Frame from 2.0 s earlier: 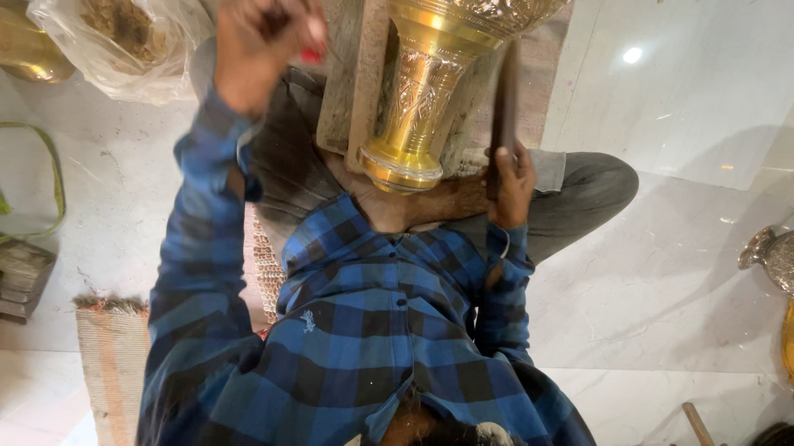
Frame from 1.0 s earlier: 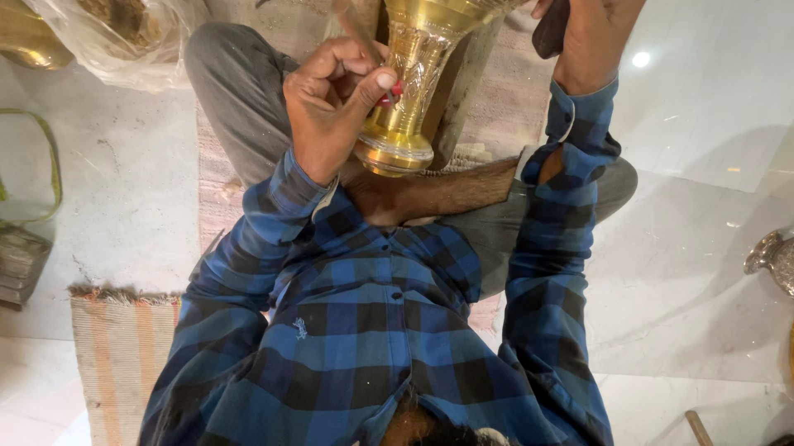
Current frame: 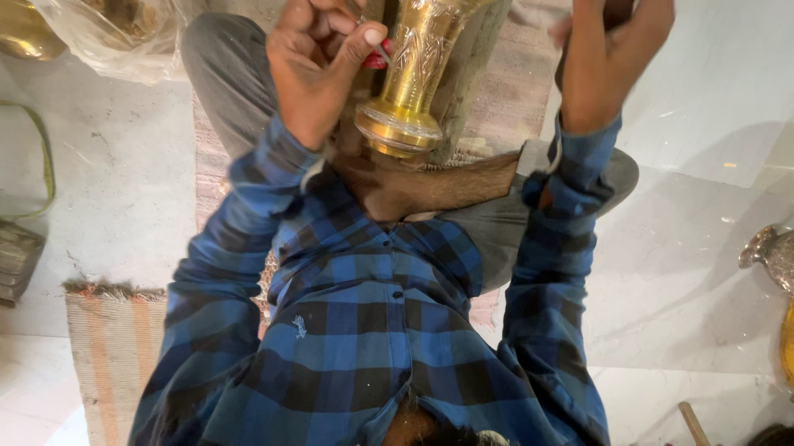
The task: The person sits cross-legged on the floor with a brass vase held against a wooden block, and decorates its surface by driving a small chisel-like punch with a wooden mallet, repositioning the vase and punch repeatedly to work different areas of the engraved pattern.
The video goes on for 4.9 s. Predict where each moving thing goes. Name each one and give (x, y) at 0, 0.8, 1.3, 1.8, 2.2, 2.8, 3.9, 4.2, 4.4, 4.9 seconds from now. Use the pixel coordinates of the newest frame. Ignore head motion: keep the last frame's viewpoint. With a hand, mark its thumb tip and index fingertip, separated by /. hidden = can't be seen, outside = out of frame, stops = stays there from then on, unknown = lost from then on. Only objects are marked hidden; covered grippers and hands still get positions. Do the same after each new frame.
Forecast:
small wooden-handled punch: (370, 30) (477, 47) (480, 42) (482, 45) (486, 47) (489, 52) (459, 30) (452, 25) (469, 28) (436, 25)
flat wooden mallet stick: hidden (539, 117) (656, 85) (659, 83) (589, 80) (591, 92) (596, 90) (579, 83) (590, 83) (589, 88)
left hand: (378, 29)/(364, 7) (444, 76)/(483, 25) (443, 74)/(465, 26) (451, 77)/(499, 17) (451, 74)/(471, 40) (461, 76)/(496, 34) unknown

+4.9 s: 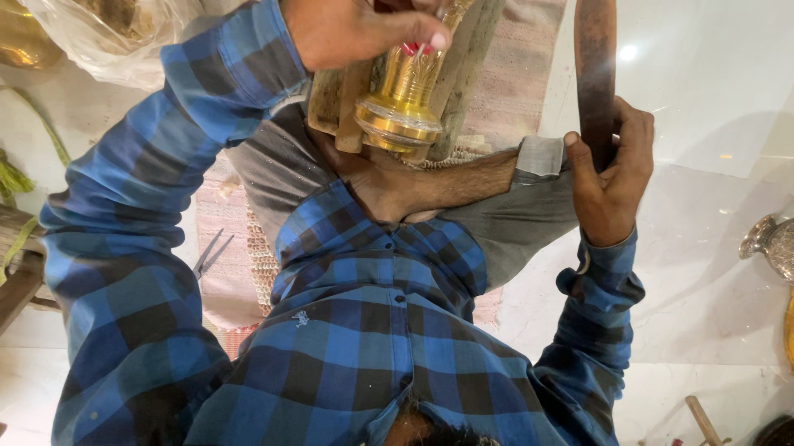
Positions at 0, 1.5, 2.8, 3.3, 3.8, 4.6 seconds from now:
small wooden-handled punch: (439, 15) (489, 21) (495, 46) (499, 48) (475, 43) (439, 35)
flat wooden mallet stick: (595, 77) (657, 55) (596, 56) (637, 70) (532, 87) (727, 42)
left hand: (436, 43)/(419, 19) (455, 60)/(433, 37) (464, 76)/(453, 54) (464, 78)/(457, 54) unknown
right hand: (571, 134)/(602, 106) (618, 102)/(676, 33) (617, 121)/(669, 56) (619, 133)/(679, 69) (580, 150)/(600, 89) (667, 78)/(680, 55)

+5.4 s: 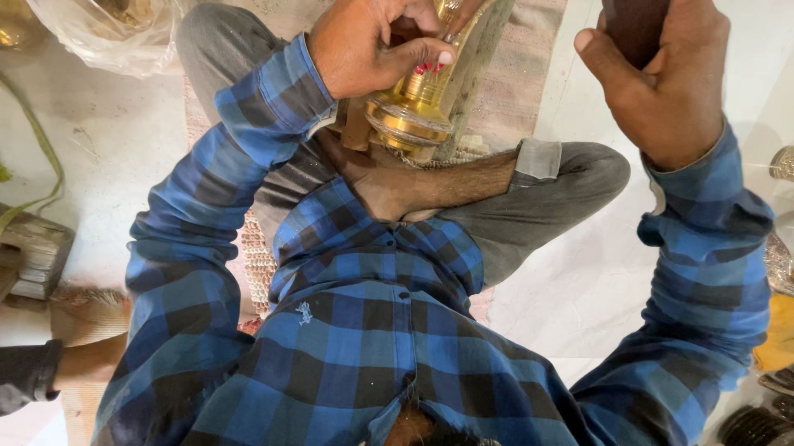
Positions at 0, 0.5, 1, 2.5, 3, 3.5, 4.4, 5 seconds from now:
small wooden-handled punch: (462, 20) (468, 33) (478, 36) (426, 40) (428, 45) (427, 48) (422, 57) (440, 33)
flat wooden mallet stick: (635, 27) (625, 49) (588, 46) hidden hidden hidden (634, 63) (602, 90)
left hand: (447, 56)/(436, 45) (448, 71)/(442, 59) (455, 76)/(438, 64) (447, 56)/(443, 46) (445, 64)/(442, 56) (445, 65)/(442, 59) (442, 64)/(438, 63) (440, 67)/(449, 14)
right hand: (604, 41)/(616, 4) (599, 72)/(624, 8) (602, 82)/(630, 22) unknown

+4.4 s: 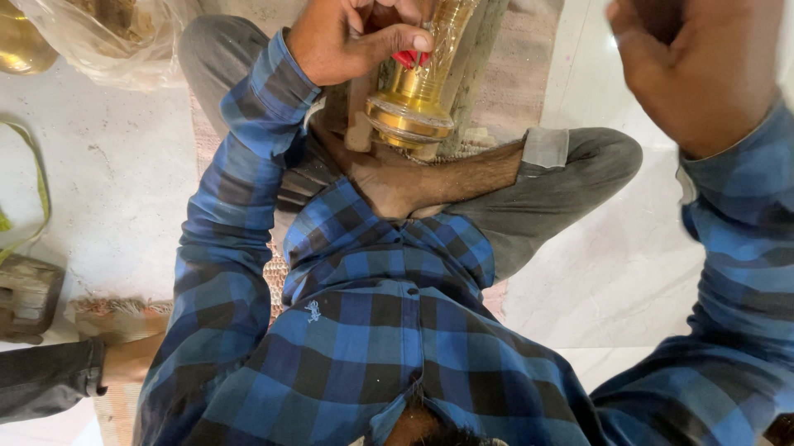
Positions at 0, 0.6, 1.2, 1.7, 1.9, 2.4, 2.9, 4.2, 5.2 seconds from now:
small wooden-handled punch: (419, 27) (438, 0) (490, 43) (501, 31) (502, 32) (494, 38) (493, 37) (489, 37) (483, 39)
flat wooden mallet stick: (658, 17) (621, 57) (565, 63) (596, 27) (580, 37) (554, 48) (550, 53) (601, 49) (611, 50)
left hand: (441, 34)/(436, 33) (440, 39)/outside (462, 72)/(500, 8) (475, 64)/(507, 5) (474, 65)/(504, 10) (469, 69)/(500, 10) (464, 71)/(491, 16) (453, 69)/(496, 7) (450, 72)/(490, 7)
right hand: (633, 30)/(636, 10) (543, 143)/(571, 118) (556, 116)/(578, 111) (576, 79)/(589, 70) (574, 84)/(584, 72) (581, 97)/(591, 94) (575, 101)/(589, 95) (592, 102)/(611, 99) (603, 97)/(619, 95)

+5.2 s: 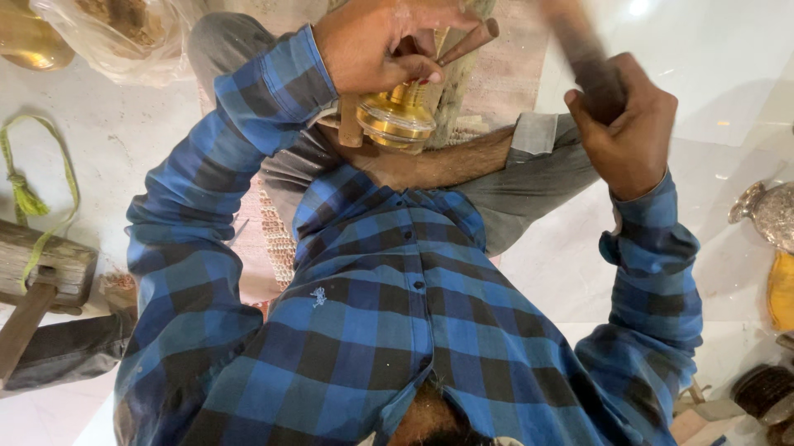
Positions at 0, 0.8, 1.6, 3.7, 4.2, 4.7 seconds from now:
engraved brass vase: (402, 97) (402, 97) (402, 97) (423, 13) outside (430, 32)
small wooden-handled punch: (465, 45) (454, 45) (442, 45) hidden hidden hidden
flat wooden mallet stick: (583, 52) (634, 53) (593, 57) (419, 194) (418, 156) (552, 71)
left hand: (436, 74)/(471, 17) (430, 76)/(462, 17) (422, 78)/(448, 19) unknown
right hand: (576, 96)/(590, 94) (574, 94)/(591, 92) (576, 77)/(585, 61) (403, 155)/(440, 128) (412, 146)/(440, 114) (495, 114)/(497, 104)

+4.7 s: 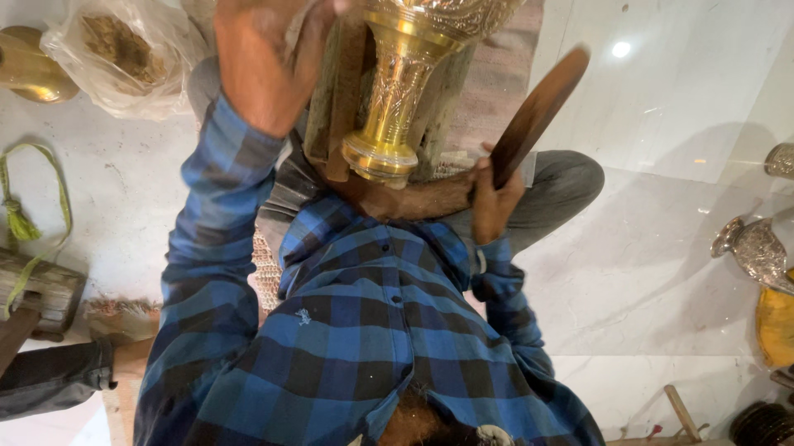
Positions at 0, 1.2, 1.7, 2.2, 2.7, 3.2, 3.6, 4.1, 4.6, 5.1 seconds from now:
small wooden-handled punch: hidden (399, 51) (399, 54) (393, 52) (396, 56) (404, 58) (404, 59) (410, 67) (415, 66) (424, 78)
flat wooden mallet stick: (536, 118) (533, 62) (519, 59) (540, 60) (541, 63) (542, 68) (534, 63) (542, 71) (554, 75) (552, 79)
left hand: (327, 7)/(330, 2) (398, 77)/(393, 20) (401, 80)/(395, 25) (395, 78)/(390, 25) (398, 78)/(394, 28) (402, 84)/(402, 32) (401, 87)/(404, 34) (404, 91)/(407, 41) (409, 91)/(410, 41) (406, 101)/(424, 57)
right hand: (482, 156)/(485, 146) (559, 99)/(562, 37) (549, 88)/(531, 32) (554, 77)/(539, 30) (552, 85)/(544, 33) (550, 82)/(543, 32) (554, 89)/(546, 36) (547, 92)/(548, 44) (542, 86)/(549, 31) (542, 110)/(535, 50)

